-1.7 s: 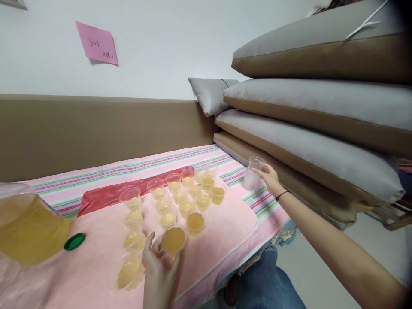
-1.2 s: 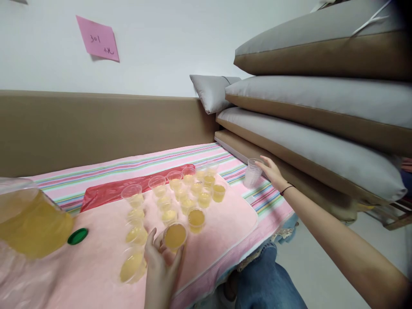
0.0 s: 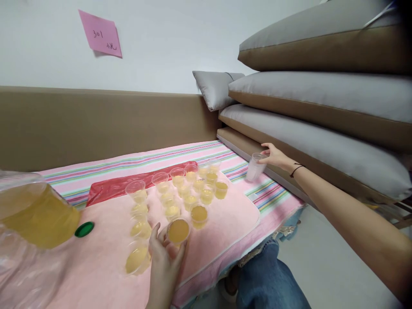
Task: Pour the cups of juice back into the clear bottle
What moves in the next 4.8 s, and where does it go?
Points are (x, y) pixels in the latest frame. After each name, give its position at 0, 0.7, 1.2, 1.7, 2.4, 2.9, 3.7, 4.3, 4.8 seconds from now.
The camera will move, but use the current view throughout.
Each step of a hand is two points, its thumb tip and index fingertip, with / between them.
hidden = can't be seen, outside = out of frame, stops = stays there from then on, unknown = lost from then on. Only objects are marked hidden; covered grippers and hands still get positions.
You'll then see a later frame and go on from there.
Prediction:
right hand: (256, 162)/(260, 146) (255, 168)/(258, 149) (259, 166)/(254, 145) (257, 173)/(252, 152) (220, 167)/(219, 165) (215, 172)/(214, 164) (215, 167)/(215, 158) (213, 167)/(211, 157) (214, 167)/(209, 156)

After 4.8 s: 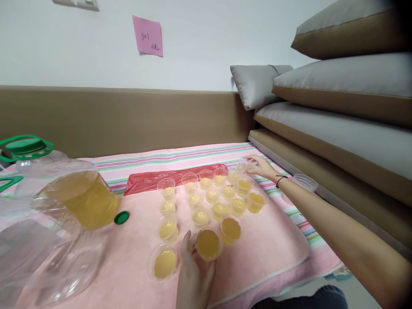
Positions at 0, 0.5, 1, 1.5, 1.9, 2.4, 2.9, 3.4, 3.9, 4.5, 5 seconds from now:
empty clear plastic cup: (247, 167) (244, 166) (238, 166) (244, 167) (247, 165) (263, 156) (314, 172) (302, 180) hidden hidden hidden
right hand: (247, 171)/(242, 159) (245, 170)/(237, 159) (245, 165)/(231, 163) (248, 168)/(236, 162) (250, 168)/(242, 159) (259, 162)/(264, 154) (309, 171)/(316, 166) (311, 175)/(318, 167) (308, 176)/(313, 168) (259, 209)/(266, 196) (251, 204)/(256, 192)

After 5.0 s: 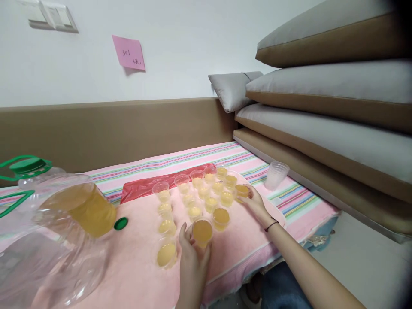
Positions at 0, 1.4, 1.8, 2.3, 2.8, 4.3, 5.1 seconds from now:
clear plastic cup of juice: (202, 233) (206, 243) (217, 265) (209, 283) (204, 287) (76, 255) (58, 237)
large clear uncapped bottle with green handle: (55, 256) (55, 256) (55, 256) (55, 256) (44, 257) (68, 286) (82, 276)
left hand: (206, 239)/(185, 223) (214, 247)/(186, 228) (224, 276)/(188, 243) outside/(155, 271) (72, 263)/outside outside outside/(26, 288)
right hand: (237, 195)/(242, 185) (226, 256)/(227, 243) (214, 283)/(209, 245) outside/(197, 260) outside/(193, 258) (35, 300)/(69, 214) (15, 275)/(53, 201)

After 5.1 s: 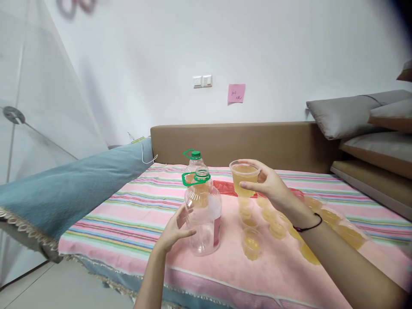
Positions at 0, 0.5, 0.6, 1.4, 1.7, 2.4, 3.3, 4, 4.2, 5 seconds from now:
clear plastic cup of juice: (245, 178) (222, 172) (220, 172) (219, 170) (219, 170) (218, 168) (216, 164) stops
right hand: (238, 183)/(239, 163) (216, 179)/(216, 161) (214, 179)/(215, 162) (214, 178)/(213, 161) (214, 178)/(211, 161) (213, 177)/(209, 160) stops

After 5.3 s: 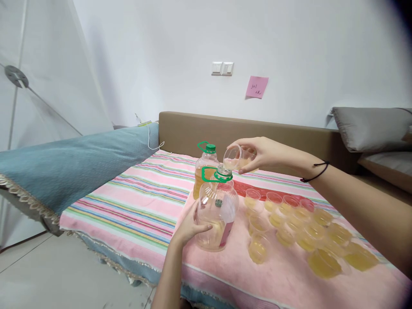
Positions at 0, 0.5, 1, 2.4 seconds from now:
clear plastic cup of juice: (239, 157) (238, 156) (237, 156) (226, 159)
right hand: (239, 172)/(227, 153) (239, 171)/(227, 152) (239, 168)/(224, 150) (227, 153)/(212, 157)

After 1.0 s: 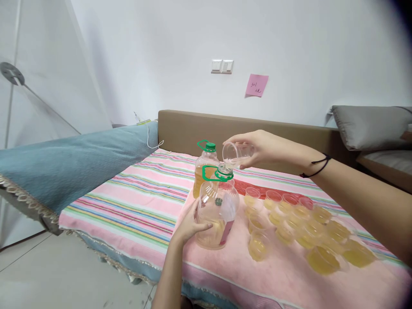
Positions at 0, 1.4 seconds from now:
clear plastic cup of juice: (238, 154) (226, 157)
right hand: (239, 166)/(224, 148) (228, 151)/(212, 156)

